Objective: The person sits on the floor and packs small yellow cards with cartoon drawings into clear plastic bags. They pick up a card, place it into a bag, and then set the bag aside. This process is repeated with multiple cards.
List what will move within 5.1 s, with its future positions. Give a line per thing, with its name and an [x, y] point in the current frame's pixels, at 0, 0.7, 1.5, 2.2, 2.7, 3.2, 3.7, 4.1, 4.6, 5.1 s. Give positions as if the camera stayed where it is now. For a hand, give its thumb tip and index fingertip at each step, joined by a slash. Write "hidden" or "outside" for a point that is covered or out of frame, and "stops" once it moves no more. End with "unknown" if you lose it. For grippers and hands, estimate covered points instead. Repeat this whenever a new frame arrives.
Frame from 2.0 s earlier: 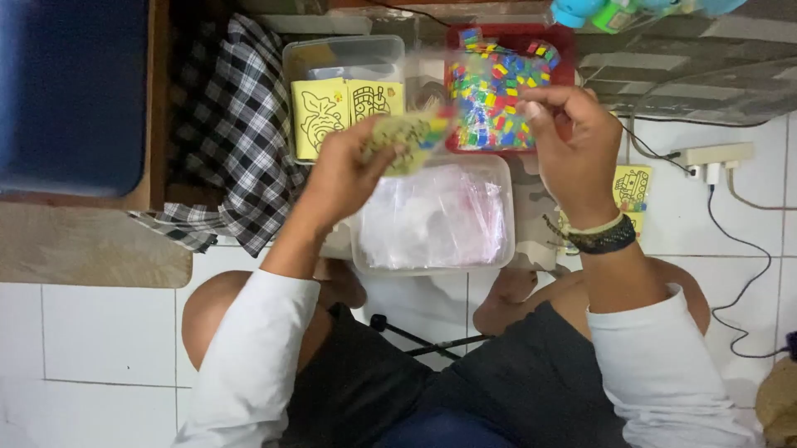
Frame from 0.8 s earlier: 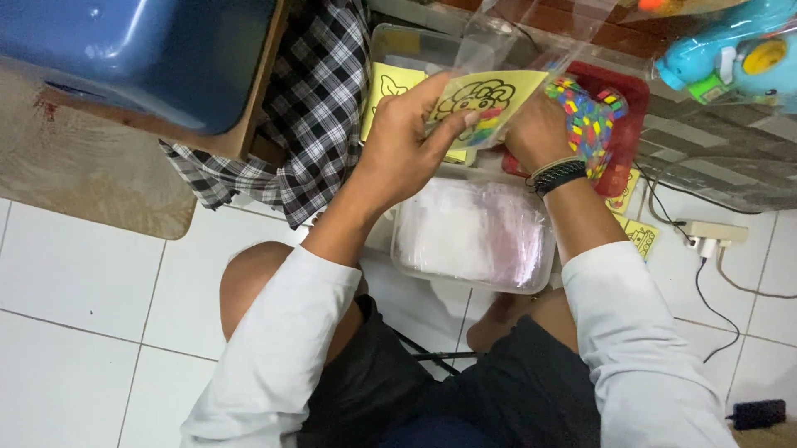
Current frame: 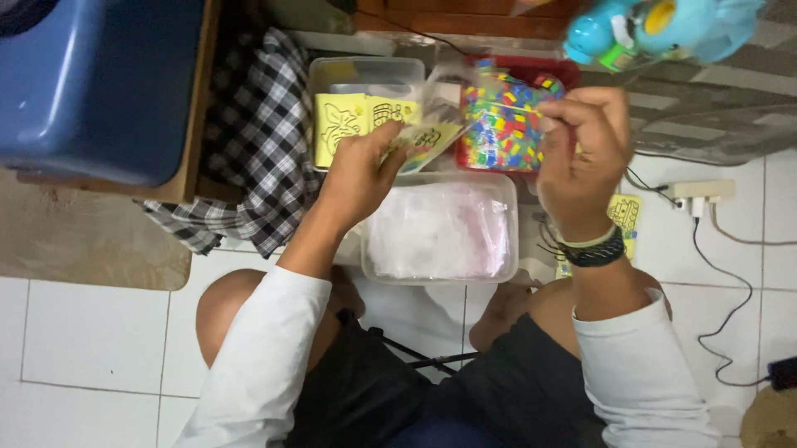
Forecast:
yellow flower card in clear plastic bag: [426, 141] [450, 167] [441, 179] [432, 172] [435, 170] [446, 163] [452, 155] [452, 165] [458, 165] [446, 163]
thin wooden stick: [508, 108] [480, 152] hidden hidden hidden hidden hidden hidden hidden hidden
left hand: [403, 156]/[403, 133] [418, 180]/[421, 162] [435, 180]/[429, 171] [431, 174]/[432, 162] [443, 176]/[441, 158] [425, 148]/[433, 144] [439, 126]/[446, 136] [424, 128]/[424, 100] [447, 146]/[452, 105] [434, 143]/[445, 125]
right hand: [550, 123]/[543, 109] [506, 143]/[500, 144] [493, 136]/[485, 126] [476, 158]/[485, 114] [476, 142]/[473, 137] [470, 149]/[468, 148] [492, 128]/[487, 134] [495, 127]/[490, 132] [504, 116]/[505, 113] [503, 113]/[532, 68]

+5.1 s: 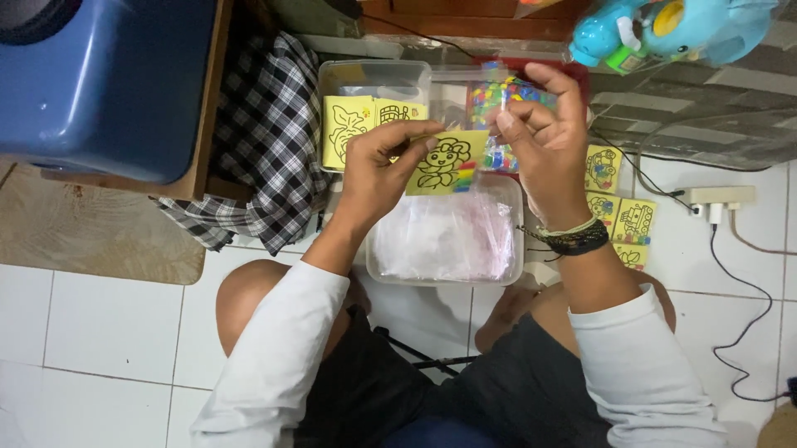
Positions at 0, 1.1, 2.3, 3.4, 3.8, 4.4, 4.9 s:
yellow flower card in clear plastic bag: [446, 162] [437, 167] [441, 160] [745, 184] [651, 203] [633, 209] [631, 210]
left hand: [434, 142]/[444, 125] [425, 150]/[431, 136] [411, 136]/[411, 129] [445, 153]/[444, 143] [419, 159]/[416, 152] [357, 163]/[358, 160] [375, 162]/[374, 153]
right hand: [501, 114]/[530, 71] [474, 156]/[475, 140] [474, 144]/[480, 134] [749, 200]/[752, 196] [659, 218]/[656, 213] [642, 223]/[636, 220] [644, 223]/[654, 216]

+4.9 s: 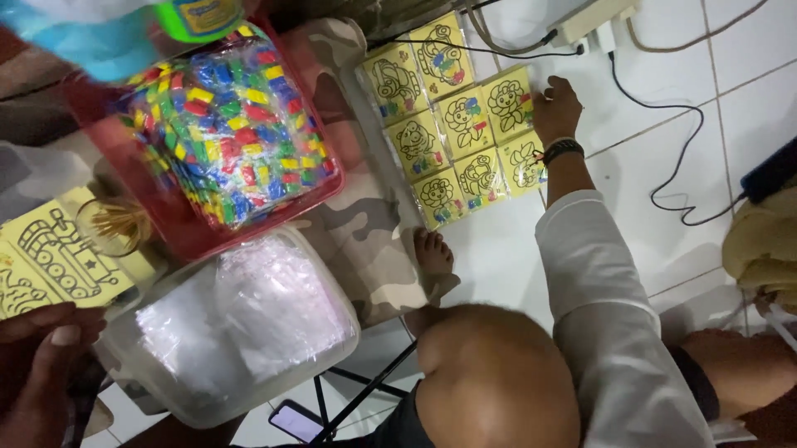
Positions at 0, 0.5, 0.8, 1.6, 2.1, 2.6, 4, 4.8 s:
clear plastic bag: hidden hidden hidden [247, 317] [218, 335] [197, 342] [208, 356] outside
left hand: [61, 337]/[58, 316] [68, 388]/[55, 366] [130, 394]/[122, 367] [213, 371]/[205, 327] [154, 379]/[155, 342] [170, 403]/[181, 377] [184, 382]/[190, 369] outside
right hand: [540, 97]/[550, 80] [512, 66]/[511, 51] [268, 339]/[229, 307] [267, 313]/[265, 310] [225, 334]/[223, 267] [195, 325]/[189, 282] [184, 365]/[186, 348] [49, 316]/[26, 305]

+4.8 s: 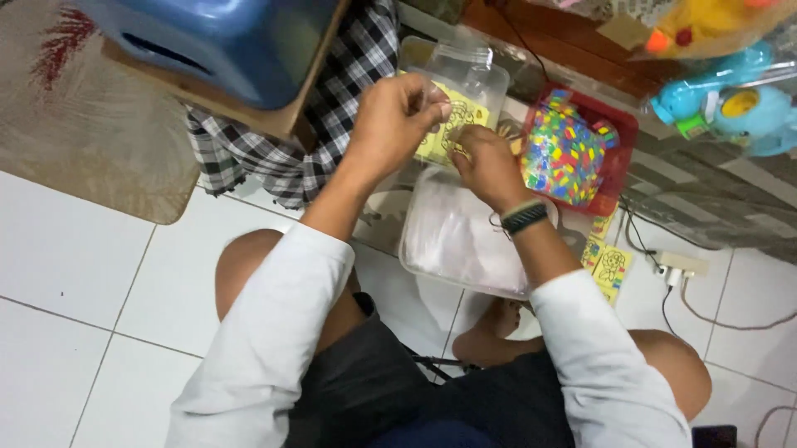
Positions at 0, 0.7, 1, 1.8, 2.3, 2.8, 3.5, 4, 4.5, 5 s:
clear plastic bag: [453, 82] [444, 85] [441, 80] [516, 129] [531, 187] [511, 204] [505, 229] [521, 221] [515, 219] [513, 222]
yellow fish card: [421, 118] [424, 126] [425, 130] [605, 174] [613, 192] [596, 204] [571, 223] [549, 215] [523, 227] [519, 231]
left hand: [443, 111]/[439, 110] [432, 105]/[430, 102] [430, 96]/[429, 95] [508, 150]/[505, 151] [527, 222]/[527, 221] [522, 221]/[520, 200] [517, 227]/[516, 216] [517, 216]/[514, 207] [523, 212]/[519, 206] [522, 232]/[526, 211]
right hand: [457, 159]/[455, 145] [451, 152]/[439, 131] [455, 143]/[441, 132] [629, 194]/[636, 193] [640, 191]/[644, 192] [626, 198]/[623, 195] [590, 208]/[590, 206] [585, 207]/[587, 200] [550, 227]/[557, 208] [541, 218]/[543, 212]

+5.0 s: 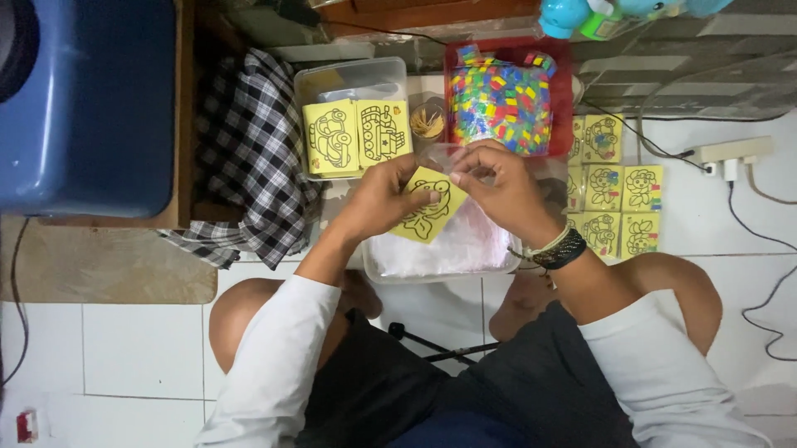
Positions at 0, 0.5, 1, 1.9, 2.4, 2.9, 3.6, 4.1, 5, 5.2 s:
clear plastic bag: [431, 194] [416, 166] [408, 152] [400, 148] [416, 155] [434, 165] [433, 177] [376, 108] [344, 92] [336, 92]
yellow fish card: [426, 204] [412, 180] [403, 170] [396, 165] [413, 168] [426, 177] [430, 187] [376, 128] [344, 116] [337, 115]
strip of colored sand packets: hidden hidden hidden [513, 110] [476, 162] [472, 147] [440, 183] [386, 121] [347, 110] [339, 112]
left hand: [433, 203]/[432, 180] [401, 183]/[402, 169] [394, 173]/[393, 164] [386, 171]/[386, 160] [401, 175]/[399, 162] [408, 185]/[411, 173] [419, 195]/[426, 175] [373, 137]/[371, 121] [336, 124]/[328, 99] [329, 125]/[323, 98]
right hand: [451, 180]/[451, 174] [516, 116]/[513, 101] [495, 136]/[505, 107] [520, 95]/[518, 93] [481, 166]/[478, 162] [505, 128]/[501, 125] [469, 151]/[461, 142] [509, 115]/[502, 109] [434, 109]/[441, 84] [427, 112]/[440, 88]

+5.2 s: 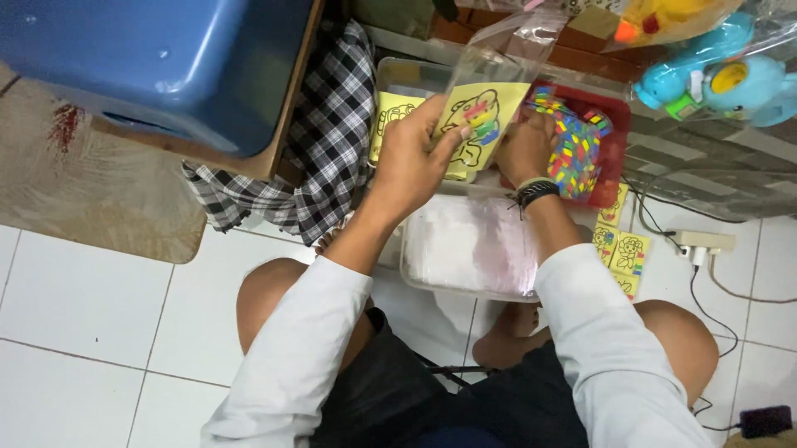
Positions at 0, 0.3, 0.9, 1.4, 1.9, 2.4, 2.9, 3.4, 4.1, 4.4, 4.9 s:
clear plastic bag: [488, 102] [489, 103] [526, 167] [549, 206] [534, 211] [550, 200] [553, 198] [544, 201] [553, 183] [553, 181] [553, 189]
yellow fish card: [478, 124] [477, 127] [516, 177] [528, 211] [525, 219] [541, 213] [548, 210] [539, 213] [542, 200] stops
strip of colored sand packets: [482, 122] [481, 123] [522, 177] [532, 214] [536, 221] [553, 216] [547, 221] [542, 226] hidden hidden hidden
thin wooden stick: hidden [506, 136] [623, 172] [594, 188] hidden hidden hidden hidden hidden hidden hidden
left hand: [466, 131]/[470, 104] [464, 132]/[466, 108] [505, 183]/[504, 170] [512, 214]/[514, 203] [522, 225]/[518, 213] [533, 221]/[526, 211] [534, 208]/[530, 203] [532, 192]/[541, 187] [535, 181]/[538, 197] [530, 177]/[538, 143] [537, 204]/[563, 191]
right hand: [494, 139]/[510, 121] [520, 133]/[519, 127] [655, 175]/[647, 174] [608, 189]/[606, 187] [552, 203]/[552, 194] [590, 199]/[589, 195] [581, 207]/[583, 206] [572, 196]/[571, 191] [574, 188]/[569, 185] [576, 188]/[576, 179] [591, 181]/[599, 168]

